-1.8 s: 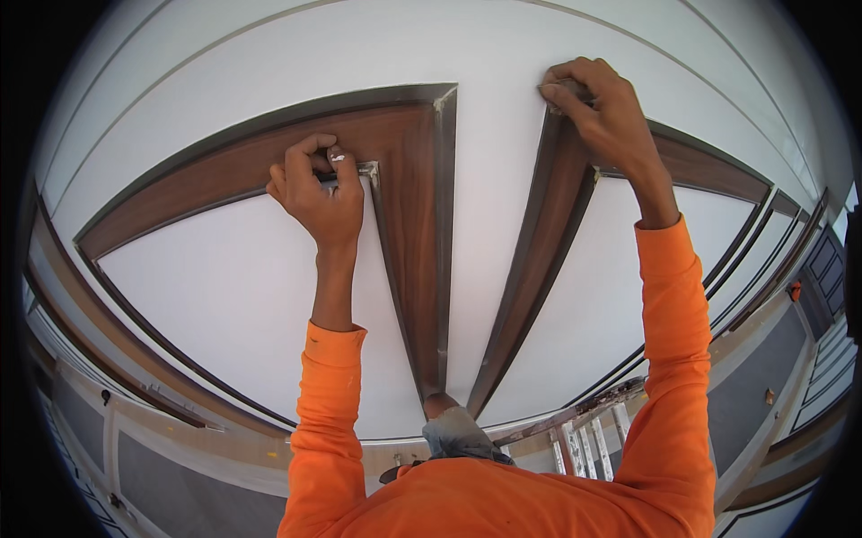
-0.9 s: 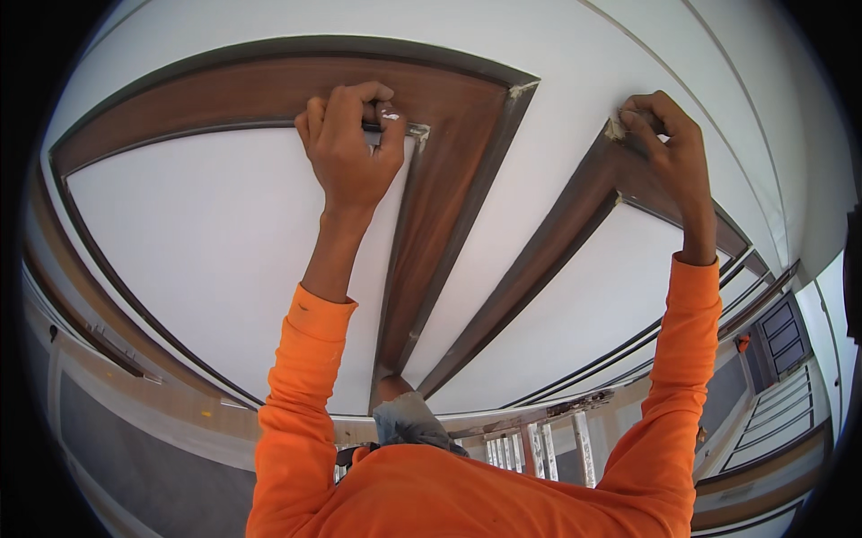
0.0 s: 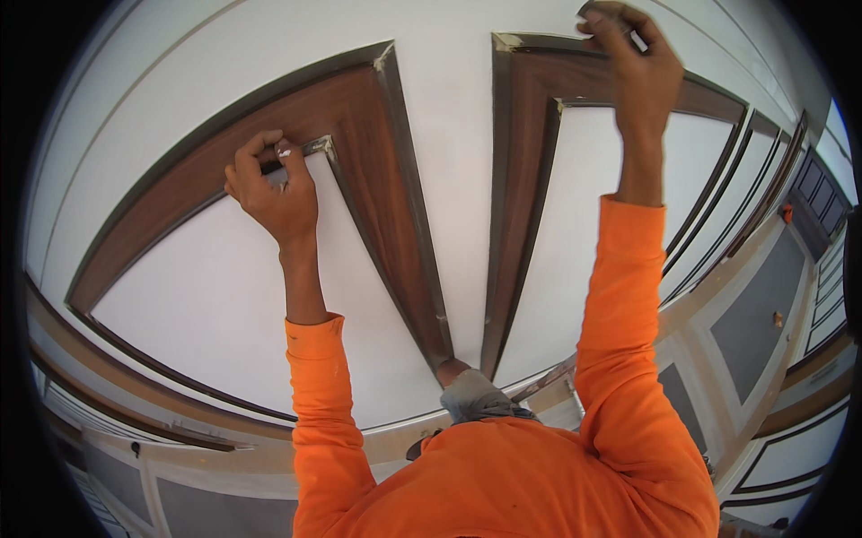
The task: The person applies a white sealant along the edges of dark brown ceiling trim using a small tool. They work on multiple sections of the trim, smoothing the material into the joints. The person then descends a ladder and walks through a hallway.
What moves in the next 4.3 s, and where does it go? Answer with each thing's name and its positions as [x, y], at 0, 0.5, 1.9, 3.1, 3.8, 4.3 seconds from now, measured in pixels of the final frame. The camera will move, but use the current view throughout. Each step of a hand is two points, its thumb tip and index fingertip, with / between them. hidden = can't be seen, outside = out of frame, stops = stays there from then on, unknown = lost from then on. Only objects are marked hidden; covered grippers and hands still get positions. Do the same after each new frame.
small folded piece of sandpaper: [602, 19] [539, 77] [552, 71] [554, 67] [560, 32] [534, 59]
right hand: [594, 12]/[593, 9] [525, 68]/[526, 59] [533, 58]/[539, 50] [532, 54]/[541, 50] [537, 24]/[545, 20] [521, 44]/[526, 35]

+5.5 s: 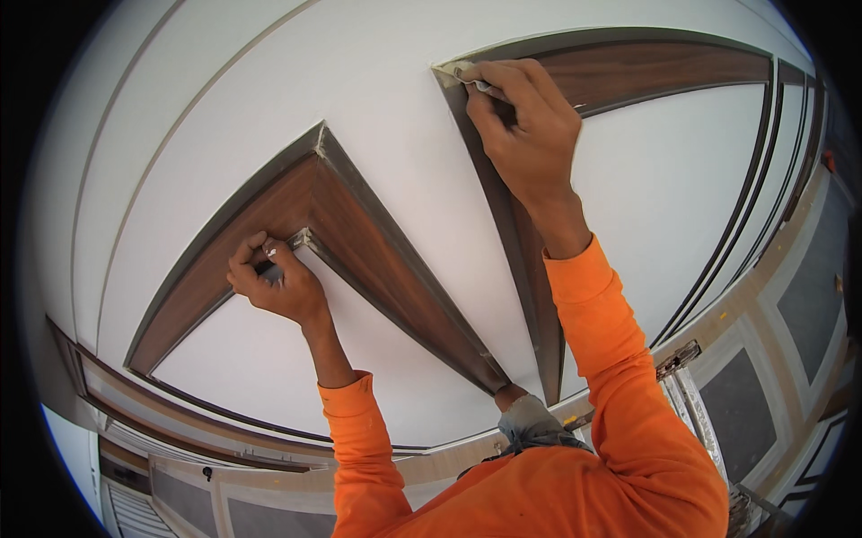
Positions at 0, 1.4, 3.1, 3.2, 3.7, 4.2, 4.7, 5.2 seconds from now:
small folded piece of sandpaper: [485, 89] [487, 276] [562, 83] [552, 87] [548, 78] [549, 82] [552, 71] [533, 77]
left hand: [270, 244]/[264, 236] [474, 254]/[470, 234] [319, 189]/[313, 187] stops
right hand: [481, 89]/[475, 72] [494, 298]/[505, 259] [543, 80]/[532, 64] [538, 80]/[527, 65] [532, 73]/[528, 63] [530, 75]/[528, 64] [537, 68]/[540, 59] [503, 71]/[515, 70]

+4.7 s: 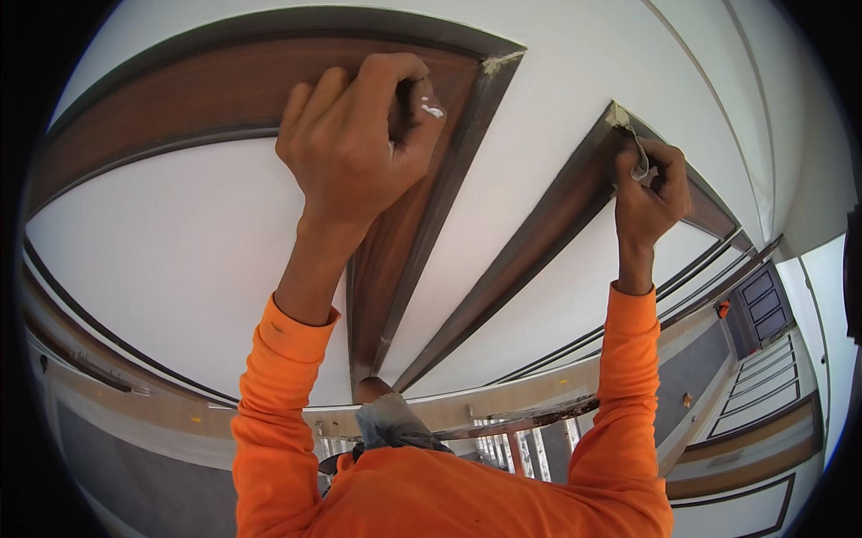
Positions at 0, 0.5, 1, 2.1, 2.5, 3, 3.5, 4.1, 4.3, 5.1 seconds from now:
small folded piece of sandpaper: [640, 157] [631, 153] [661, 153] [623, 155] [624, 162] [652, 164] [638, 159] [613, 150] [624, 152] [605, 143]
left hand: [410, 82]/[419, 79] [407, 81]/[414, 81] [404, 81]/[410, 78] [405, 84]/[415, 83] [406, 81]/[414, 82] [406, 80]/[414, 75] [407, 82]/[414, 77] [403, 82]/[409, 79] [404, 83]/[411, 79] [396, 85]/[400, 83]
right hand: [629, 146]/[641, 145] [615, 131]/[622, 138] [638, 129]/[642, 129] [616, 135]/[622, 130] [617, 143]/[623, 140] [627, 142]/[634, 147] [620, 139]/[630, 143] [605, 132]/[615, 136] [611, 133]/[620, 139] [600, 127]/[612, 135]

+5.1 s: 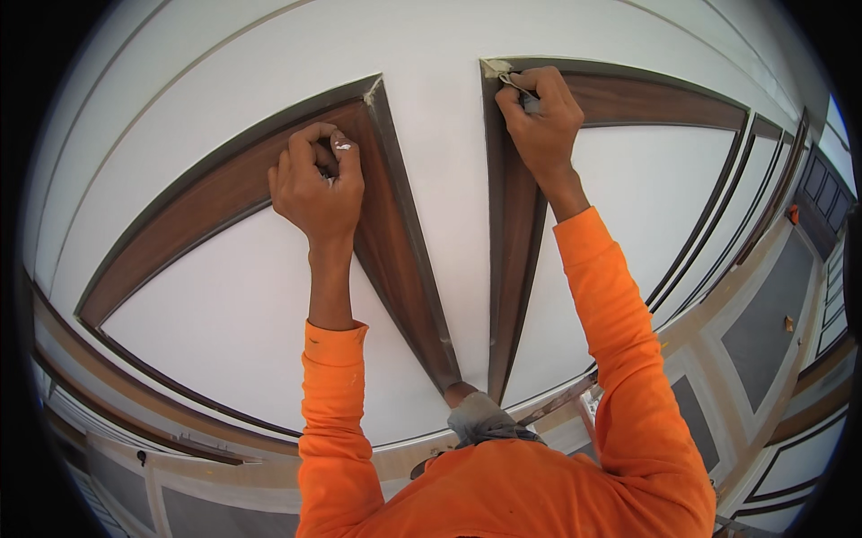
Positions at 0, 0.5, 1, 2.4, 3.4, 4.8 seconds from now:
small folded piece of sandpaper: [523, 94] [531, 97] [549, 92] [526, 76] [544, 87] [602, 128]
right hand: [512, 84]/[522, 84] [516, 85]/[523, 85] [528, 79]/[537, 85] [511, 70]/[510, 63] [523, 82]/[527, 81] [596, 126]/[597, 116]

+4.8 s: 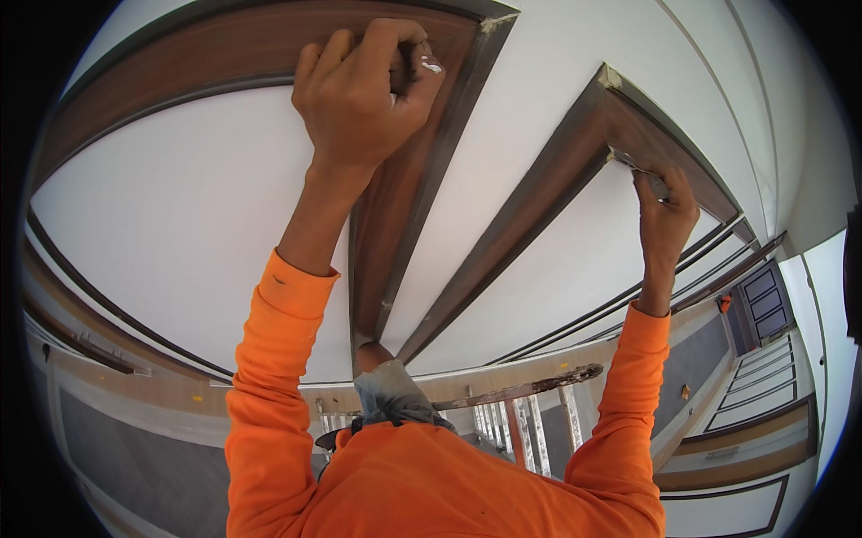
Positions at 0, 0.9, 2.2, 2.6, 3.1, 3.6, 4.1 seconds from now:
small folded piece of sandpaper: [644, 175] [635, 164] [631, 158] [621, 159] [624, 157] [651, 171] [584, 310]
left hand: [419, 48]/[421, 50] [419, 50]/[423, 47] [419, 49]/[423, 47] [420, 45]/[422, 48] [417, 51]/[421, 47] [417, 51]/[420, 50] [500, 213]/[505, 183]
right hand: [640, 170]/[645, 162] [635, 158]/[627, 151] [639, 157]/[630, 148] [629, 161]/[620, 152] [631, 157]/[624, 146] [648, 166]/[643, 155] [584, 294]/[583, 286]

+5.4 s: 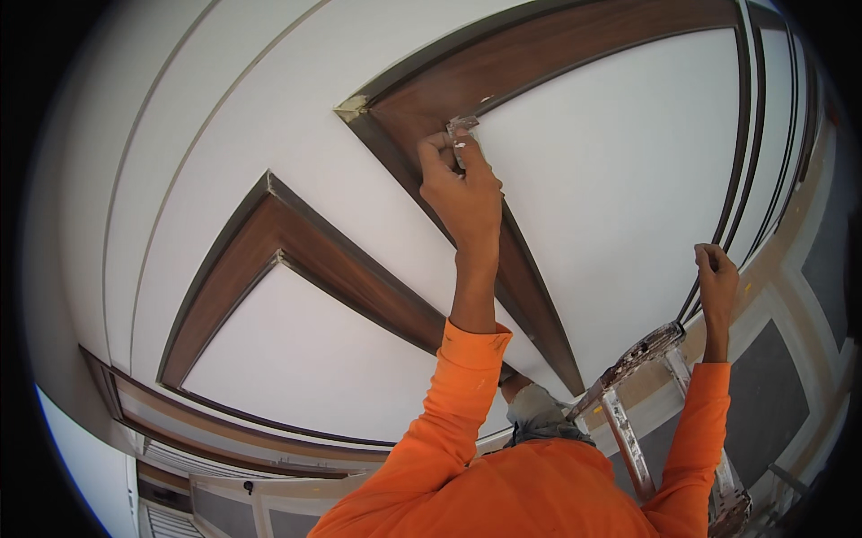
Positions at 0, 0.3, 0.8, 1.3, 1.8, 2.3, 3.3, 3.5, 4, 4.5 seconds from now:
small folded piece of sandpaper: [462, 137] [474, 144] [467, 138] [463, 126] [468, 140] [470, 157] [463, 128] [468, 152] [475, 157] [475, 159]
left hand: [463, 132]/[466, 143] [465, 132]/[472, 145] [461, 124]/[471, 140] [454, 116]/[461, 136] [458, 126]/[468, 146] [458, 136]/[467, 151] [449, 118]/[463, 137] [456, 130]/[469, 151] [461, 133]/[472, 154] [461, 138]/[467, 153]
right hand: [700, 248]/[699, 248] [660, 267]/[661, 266] [648, 270]/[649, 270] [645, 273]/[646, 274] stops

